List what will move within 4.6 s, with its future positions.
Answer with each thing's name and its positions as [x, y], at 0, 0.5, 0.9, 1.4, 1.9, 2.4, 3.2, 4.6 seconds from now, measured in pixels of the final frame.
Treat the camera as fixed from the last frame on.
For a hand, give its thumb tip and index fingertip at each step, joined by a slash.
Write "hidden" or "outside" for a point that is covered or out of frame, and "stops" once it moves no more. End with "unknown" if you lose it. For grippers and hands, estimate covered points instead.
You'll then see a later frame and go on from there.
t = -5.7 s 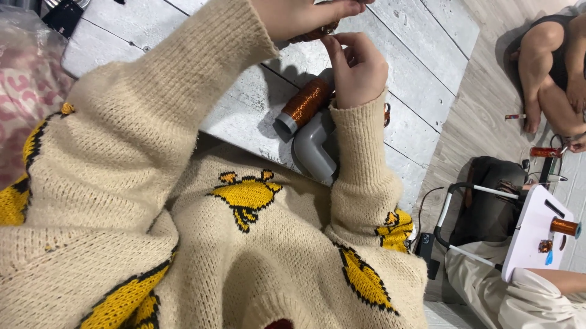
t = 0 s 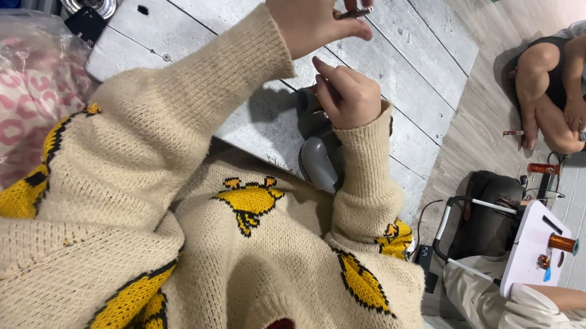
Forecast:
copper-wound motor armature: hidden [345, 31] [335, 26] [321, 19] [338, 38] [338, 37] [386, 54] [325, 48]
right hand: [322, 77]/[316, 63] [321, 66]/[314, 63] [337, 62]/[333, 59] [324, 65]/[332, 60] [322, 53]/[339, 61] [343, 49]/[348, 46] [398, 47]/[392, 42] [324, 58]/[338, 46]

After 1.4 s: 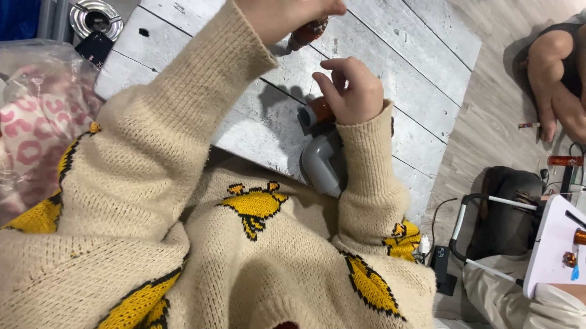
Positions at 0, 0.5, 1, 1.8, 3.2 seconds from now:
copper-wound motor armature: [309, 30] [329, 46] [331, 44] [377, 58] [317, 57]
left hand: [348, 7]/[320, 23] [360, 34]/[348, 30] [304, 58]/[308, 42] [351, 59]/[339, 59] [362, 22]/[359, 34]
right hand: [317, 73]/[325, 67] [316, 61]/[334, 67] [337, 55]/[342, 52] [388, 51]/[383, 46] [319, 65]/[331, 54]

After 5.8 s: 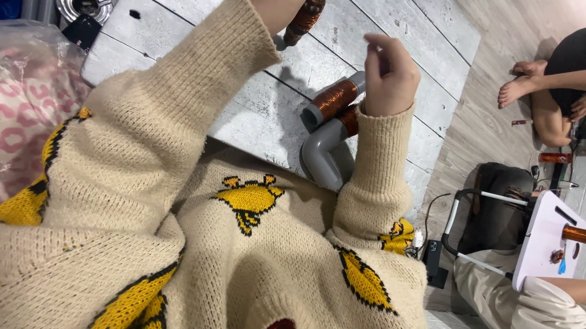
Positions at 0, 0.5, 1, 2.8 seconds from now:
copper-wound motor armature: hidden [311, 23] [315, 38] [318, 29]
right hand: [372, 50]/[365, 41] [315, 85]/[306, 71] [305, 63]/[318, 58] [322, 53]/[326, 62]

